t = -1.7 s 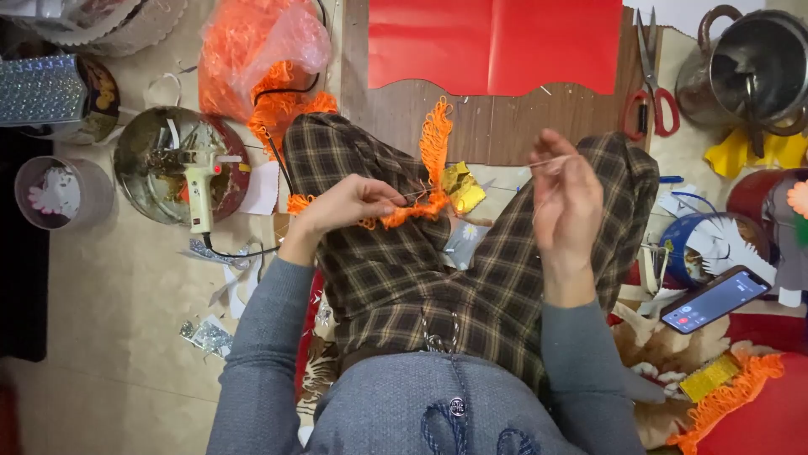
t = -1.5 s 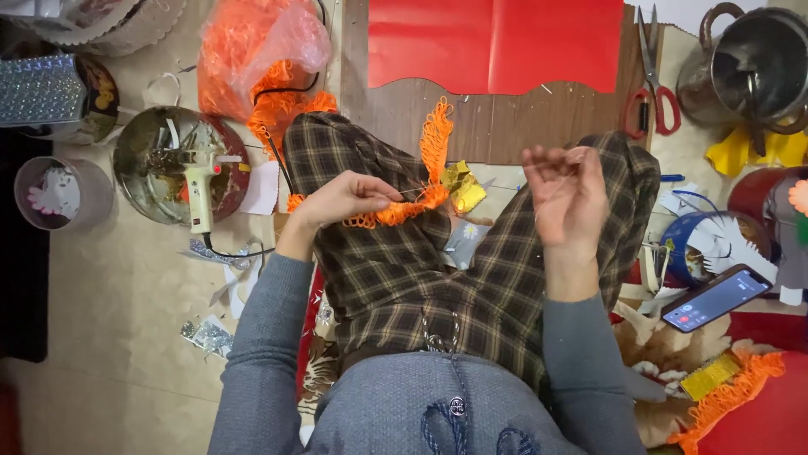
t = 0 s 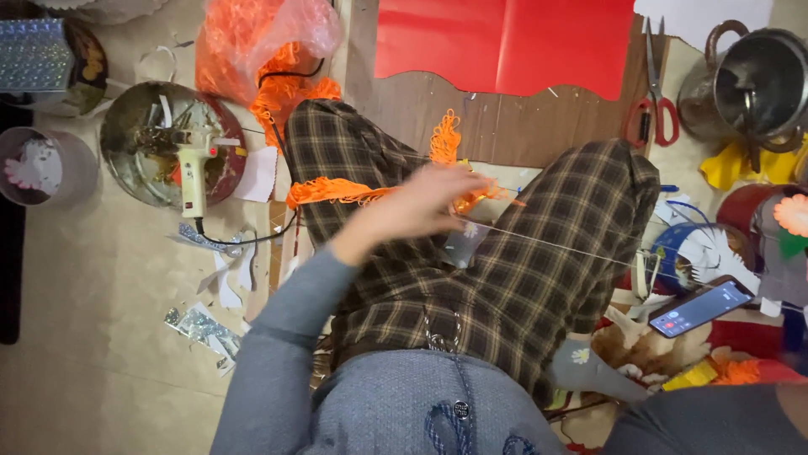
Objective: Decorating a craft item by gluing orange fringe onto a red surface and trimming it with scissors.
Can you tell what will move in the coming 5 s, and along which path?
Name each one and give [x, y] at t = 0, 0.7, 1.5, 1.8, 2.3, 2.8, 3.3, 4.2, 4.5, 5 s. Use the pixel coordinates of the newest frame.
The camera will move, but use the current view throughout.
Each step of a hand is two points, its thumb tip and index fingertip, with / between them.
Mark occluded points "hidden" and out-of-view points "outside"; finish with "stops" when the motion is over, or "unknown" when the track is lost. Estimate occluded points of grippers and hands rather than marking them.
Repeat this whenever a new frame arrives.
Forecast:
orange fringe strip: [360, 193] [431, 197] [366, 196] [383, 198] [376, 204] [370, 205] [371, 211] [395, 211] [388, 210] [388, 210]
thin white thread: [568, 249] [566, 245] [444, 189] [422, 182] [398, 190] [376, 198] [373, 185] [379, 177] [352, 191] [303, 217]
left hand: [461, 228]/[487, 187] [434, 200]/[428, 195] [419, 211]/[447, 194] [328, 208]/[331, 196] [355, 208]/[355, 206] [348, 205]/[360, 208] [350, 208]/[360, 212] [337, 211]/[350, 211] [343, 226]/[347, 174] [308, 194]/[316, 185]

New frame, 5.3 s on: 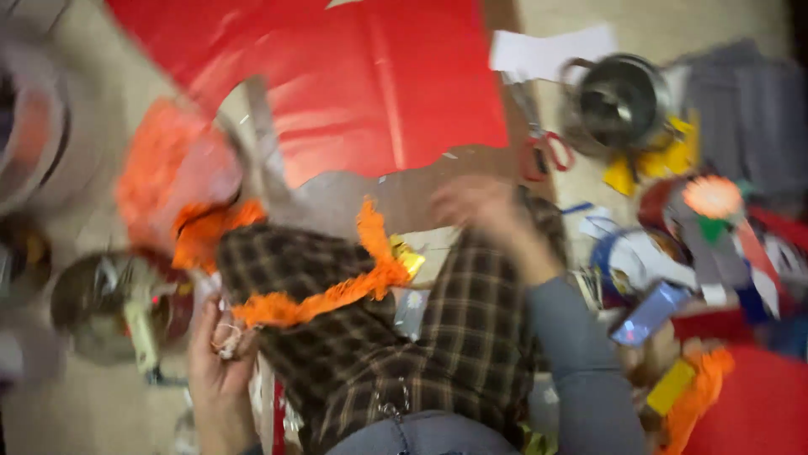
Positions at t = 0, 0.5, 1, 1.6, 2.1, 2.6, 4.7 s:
thin white thread: [227, 339] [191, 350] [192, 344] [211, 350] [188, 359] outside hidden
red-handled scissors: [535, 131] [545, 108] [376, 298] [268, 303] [273, 313] [340, 223] [535, 162]
left hand: [209, 305]/[215, 296] [164, 320]/[166, 310] [163, 314]/[170, 302] [178, 313]/[191, 299] [150, 321]/[161, 308] outside outside
right hand: [454, 234]/[441, 223] [545, 144]/[553, 122] [428, 284]/[406, 264] [295, 328]/[285, 293] [285, 316]/[285, 285] [364, 238]/[354, 227] [536, 165]/[542, 155]

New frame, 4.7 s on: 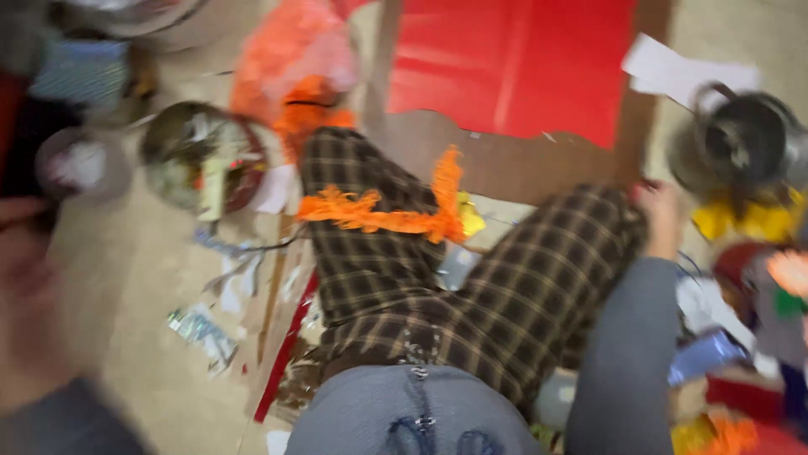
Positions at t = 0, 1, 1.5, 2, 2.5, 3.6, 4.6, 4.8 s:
red-handled scissors: [639, 183] [640, 203] stops
cream hot glue gun: [215, 167] [215, 167] [215, 167] [215, 167] [215, 167] [215, 167] [215, 167] [212, 194]
left hand: outside/[2, 159] [483, 182]/[541, 168] [571, 232]/[605, 256] [532, 190]/[552, 188] [385, 184]/[403, 180] [317, 215]/[329, 209] [261, 170]/[255, 165] [243, 199]/[245, 195]
right hand: [639, 186]/[647, 179] [507, 185]/[556, 148] [539, 276]/[580, 257] [554, 362]/[551, 350] outside outside [525, 238]/[530, 223] [502, 260]/[501, 245]

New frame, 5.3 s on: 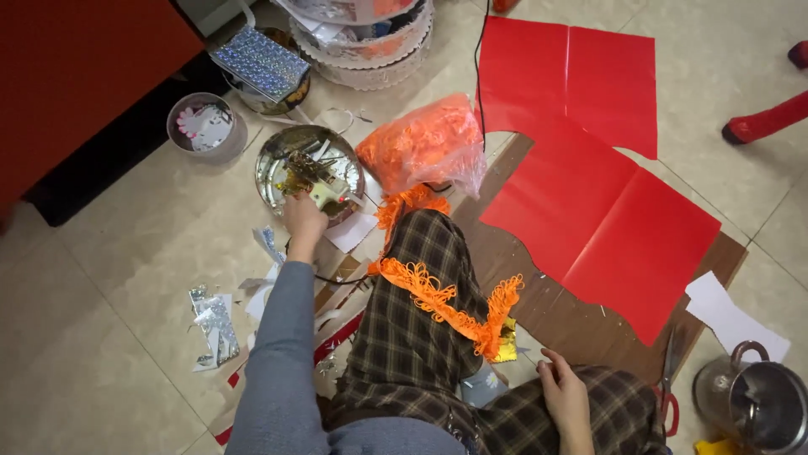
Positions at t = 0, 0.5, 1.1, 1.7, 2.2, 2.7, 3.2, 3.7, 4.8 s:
cream hot glue gun: [322, 192] [312, 174] [458, 179] outside outside [757, 433] [708, 429] [718, 431] [718, 427]
left hand: [315, 216]/[306, 203] [307, 201]/[298, 191] [421, 220]/[416, 190] [401, 185]/[411, 178] [453, 213]/[447, 186] [517, 308]/[536, 302] [520, 387]/[525, 381] [559, 448]/[566, 429] [547, 429]/[531, 423]
right hand: [543, 368]/[544, 354] [546, 373]/[548, 359] [519, 354]/[512, 337] [773, 347]/[747, 285] outside [717, 416]/[717, 407] [671, 407]/[663, 415] [681, 406]/[666, 420] [676, 404]/[667, 427]

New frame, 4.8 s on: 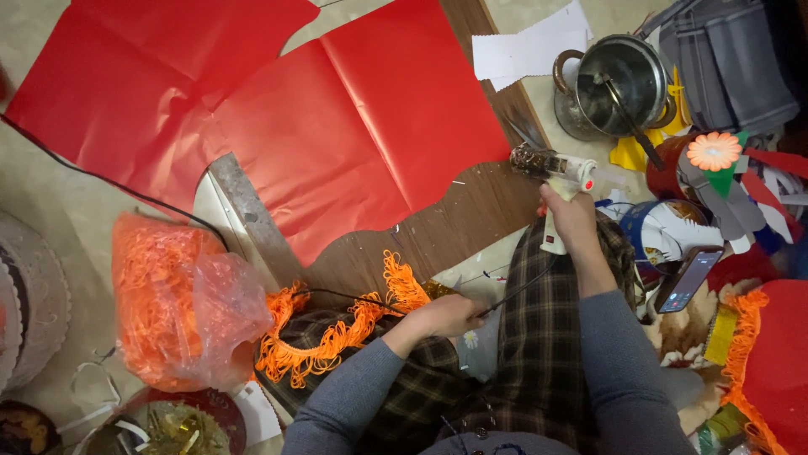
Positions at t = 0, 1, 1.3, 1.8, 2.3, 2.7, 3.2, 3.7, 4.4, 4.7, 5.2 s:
cream hot glue gun: [563, 174] [532, 173] [515, 180] [499, 194] [491, 180] [463, 185] [427, 197] [390, 210] [350, 209] [324, 218] [292, 240]
left hand: [484, 323]/[475, 322] [459, 333]/[451, 327] [456, 339]/[449, 335] [450, 331]/[448, 323] [436, 314]/[427, 306] [414, 312]/[410, 310] [410, 313]/[407, 310] [409, 311]/[409, 304] [410, 307]/[412, 303] [407, 304]/[409, 305] [404, 304]/[408, 306]
right hand: [530, 187]/[544, 200] [509, 189]/[515, 210] [498, 201]/[507, 214] [486, 215]/[497, 240] [471, 201]/[486, 191] [456, 205]/[465, 205] [430, 216]/[441, 215] [404, 224]/[414, 230] [371, 221]/[380, 220] [353, 230]/[360, 218] [321, 249]/[335, 228]

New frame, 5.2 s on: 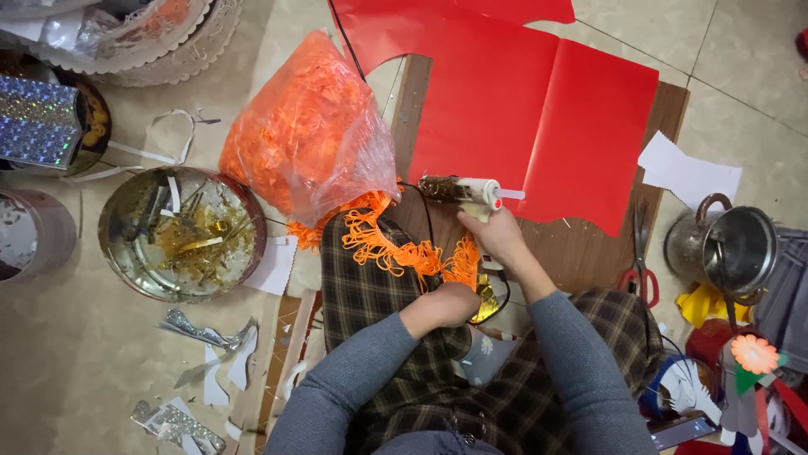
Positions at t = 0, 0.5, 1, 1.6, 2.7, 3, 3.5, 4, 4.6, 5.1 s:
orange fringe strip: [407, 255] [407, 255] [407, 255] [407, 255] [406, 228] [443, 257] [508, 288] [519, 283] [496, 259] [479, 258]
cream hot glue gun: [473, 196] [466, 192] [558, 185] [479, 262] [116, 246] [213, 242] [213, 242] [213, 242] [213, 242] hidden
left hand: [459, 310]/[459, 314] [459, 314]/[459, 314] [477, 326]/[469, 313] [434, 342]/[418, 261] [152, 247]/[158, 266] [323, 281]/[318, 252] [537, 302]/[533, 298] [545, 300]/[538, 298] [571, 318]/[564, 316] [530, 276]/[521, 277]
right hand: [458, 218]/[472, 211] [449, 214]/[461, 208] [530, 185]/[530, 180] [413, 302]/[432, 273] [449, 271]/[440, 266] [488, 285]/[480, 275] [589, 326]/[584, 319] [596, 326]/[595, 320] [539, 300]/[530, 285] [575, 279]/[578, 277]

